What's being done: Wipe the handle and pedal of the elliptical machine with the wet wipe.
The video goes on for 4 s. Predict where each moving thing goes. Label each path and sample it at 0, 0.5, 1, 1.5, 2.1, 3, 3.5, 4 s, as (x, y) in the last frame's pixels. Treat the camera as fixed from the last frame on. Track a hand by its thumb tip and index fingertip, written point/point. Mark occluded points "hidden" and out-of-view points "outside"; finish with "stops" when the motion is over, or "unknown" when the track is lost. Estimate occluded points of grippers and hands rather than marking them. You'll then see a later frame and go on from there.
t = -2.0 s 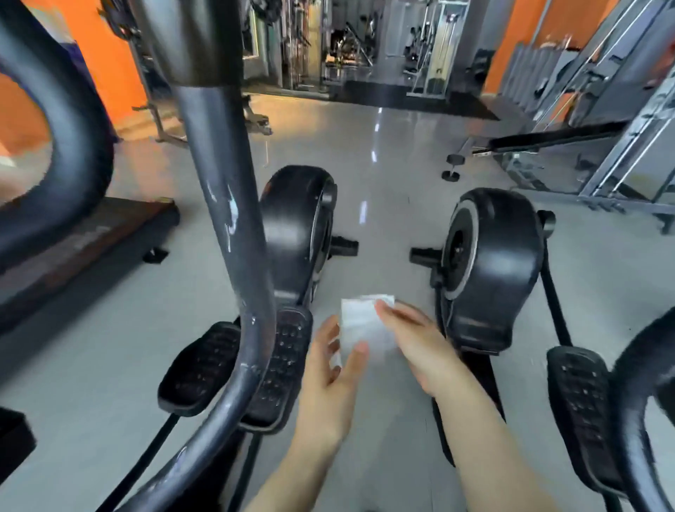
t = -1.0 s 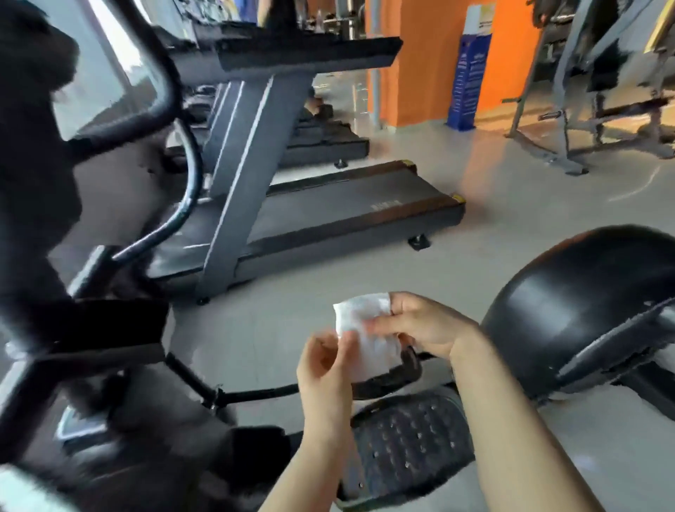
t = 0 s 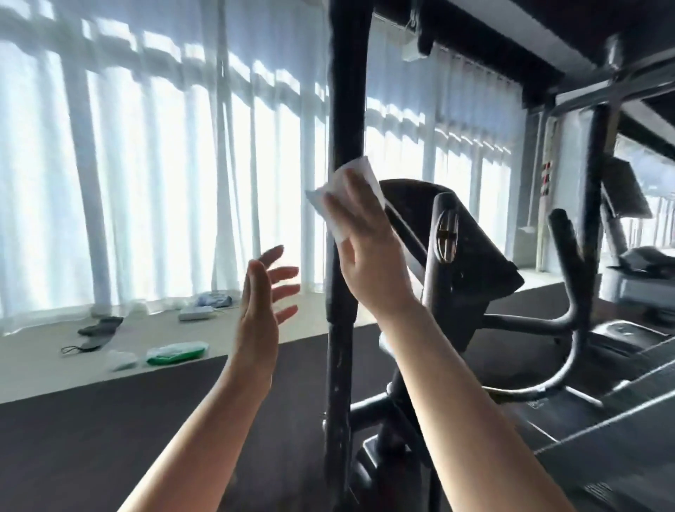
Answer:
white wet wipe: (346, 192) (358, 99) outside outside (355, 214) (380, 274) outside outside
left hand: (256, 257)/(292, 247) (319, 158)/(323, 146) (327, 46)/(330, 29) (350, 51)/(336, 16) (330, 122)/(321, 103) (350, 215)/(339, 198) (371, 51)/(365, 23) (371, 25)/(368, 6)
right hand: (347, 222)/(334, 190) (360, 130)/(344, 104) (353, 28)/(332, 14) outside (359, 252)/(346, 215) (387, 295)/(369, 266) outside outside

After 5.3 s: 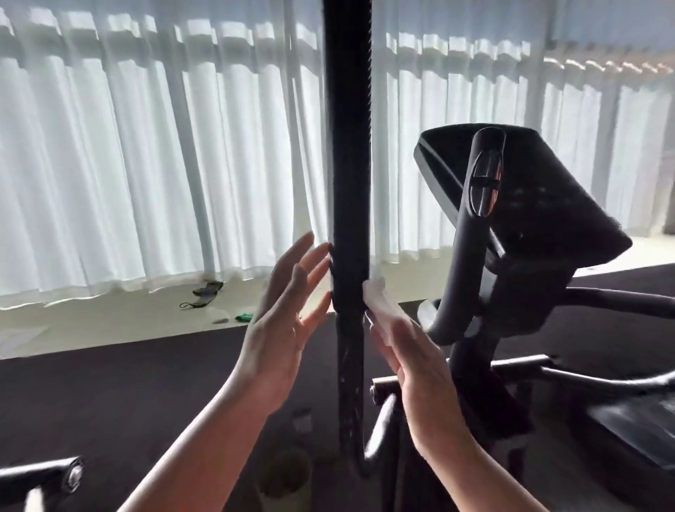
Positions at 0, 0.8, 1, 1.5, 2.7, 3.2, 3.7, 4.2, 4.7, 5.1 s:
white wet wipe: (382, 304) (511, 127) (516, 68) (459, 242) (471, 299) (432, 440) (488, 437) (476, 301) (457, 313) (493, 299)
left hand: (306, 274)/(319, 237) (395, 192)/(402, 171) (392, 187)/(405, 156) (386, 181)/(393, 166) (400, 224)/(412, 213) (414, 389)/(430, 361) (487, 381)/(470, 407) (458, 266)/(447, 236) (452, 268)/(452, 239) (454, 269)/(452, 240)
right hand: (390, 313)/(361, 290) (552, 74)/(521, 102) (528, 54)/(523, 54) (445, 268)/(441, 274) (446, 323)/(433, 305) (440, 385)/(422, 404) (479, 427)/(468, 401) (487, 309)/(473, 296) (467, 317)/(446, 303) (484, 308)/(476, 289)

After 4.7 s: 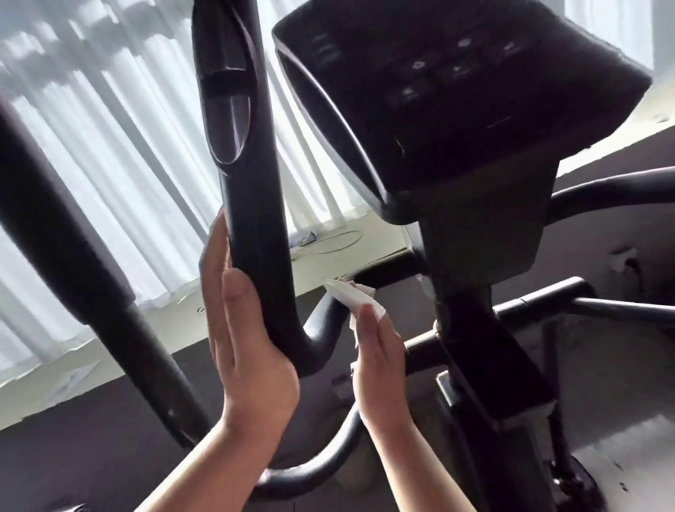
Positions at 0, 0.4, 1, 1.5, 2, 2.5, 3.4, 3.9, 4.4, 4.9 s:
white wet wipe: (353, 301) (408, 261) (337, 345) (262, 246) (297, 327) (222, 59) (280, 307) (354, 333) (304, 402) (259, 232)
left hand: (220, 277)/(224, 216) (227, 275)/(222, 219) (233, 245)/(236, 199) (63, 250)/(184, 180) (62, 190)/(195, 130) (42, 152)/(183, 106) outside/(164, 261) (123, 461)/(257, 330) (161, 396)/(264, 320) (3, 453)/(174, 343)
right hand: (363, 306)/(340, 287) (395, 280)/(384, 251) (338, 342)/(285, 325) (284, 283)/(273, 210) (308, 371)/(297, 295) (262, 140)/(223, 69) (290, 375)/(273, 319) (357, 318)/(336, 308) (319, 395)/(292, 367) (259, 305)/(246, 270)

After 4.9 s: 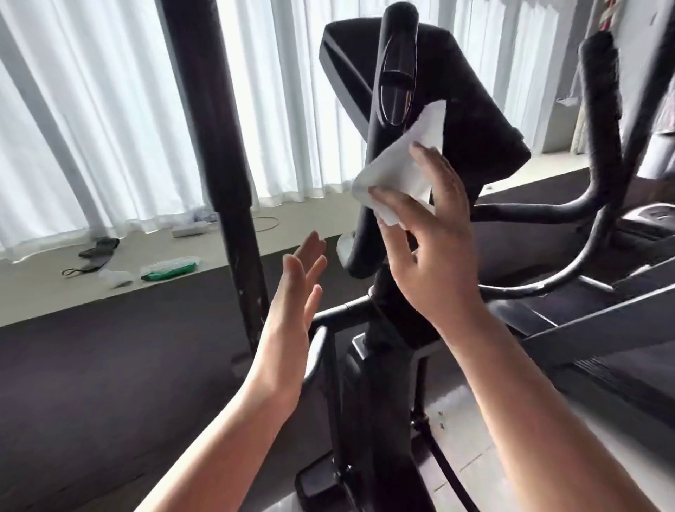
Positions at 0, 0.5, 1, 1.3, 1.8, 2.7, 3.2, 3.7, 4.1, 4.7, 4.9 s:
white wet wipe: (403, 169) (344, 270) (388, 385) (457, 456) hidden hidden hidden hidden hidden hidden hidden
left hand: (306, 251)/(329, 227) (286, 318)/(320, 268) (397, 390)/(395, 354) (441, 447)/(442, 452) unknown
right hand: (385, 213)/(374, 192) (360, 291)/(351, 285) (380, 321)/(394, 369) (462, 394)/(514, 435) unknown

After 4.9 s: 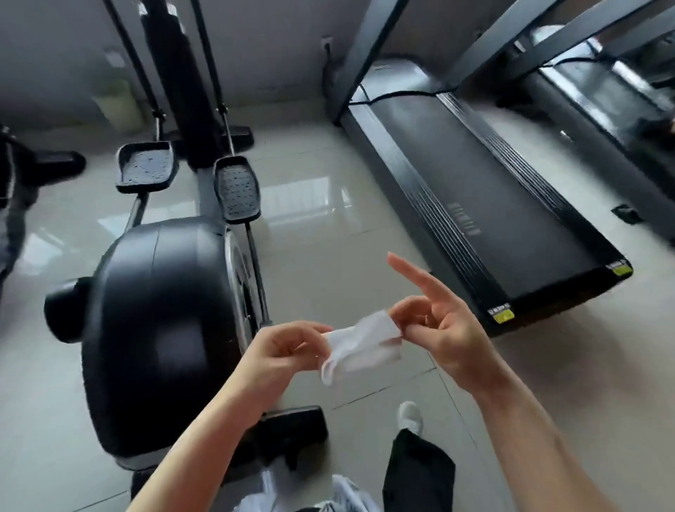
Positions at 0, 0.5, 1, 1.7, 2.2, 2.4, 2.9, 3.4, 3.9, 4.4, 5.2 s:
white wet wipe: (359, 345) (407, 192) (298, 56) outside outside outside outside outside outside outside outside
left hand: (331, 352)/(331, 361) (390, 189)/(377, 202) (302, 62)/(287, 49) outside outside outside outside outside outside outside outside
right hand: (397, 329)/(388, 259) (417, 169)/(388, 122) (298, 31)/(293, 21) outside outside outside outside outside outside outside outside

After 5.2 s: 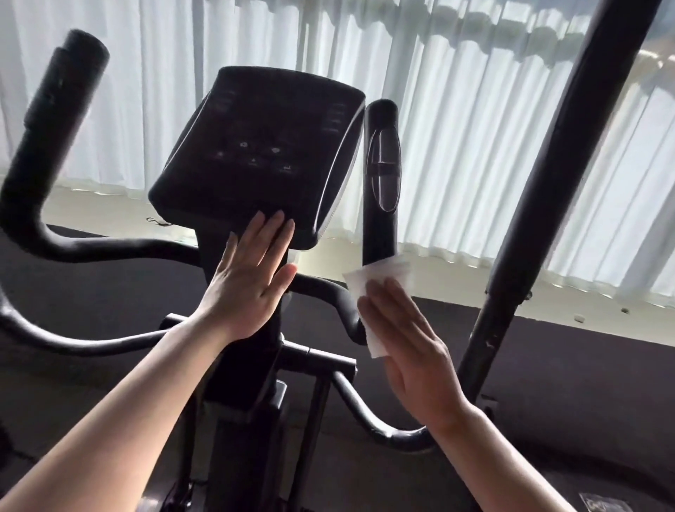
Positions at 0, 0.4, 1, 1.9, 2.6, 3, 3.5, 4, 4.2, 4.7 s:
white wet wipe: (376, 293) (386, 328) (379, 357) (350, 389) (313, 286) (326, 292) (314, 323) (338, 282) (349, 300) (275, 314)
left hand: (292, 263)/(284, 214) (294, 263)/(285, 213) (294, 263)/(286, 215) (318, 390)/(340, 379) (310, 295)/(308, 271) (330, 291)/(340, 277) (304, 309)/(326, 300) (335, 275)/(353, 287) (346, 290)/(368, 307) (263, 313)/(287, 286)
right hand: (383, 319)/(369, 289) (399, 327)/(393, 290) (378, 387)/(377, 345) (363, 396)/(346, 378) (330, 301)/(349, 277) (344, 293)/(353, 276) (346, 288)/(353, 273) (351, 289)/(356, 278) (349, 287)/(352, 273) (345, 282)/(339, 252)

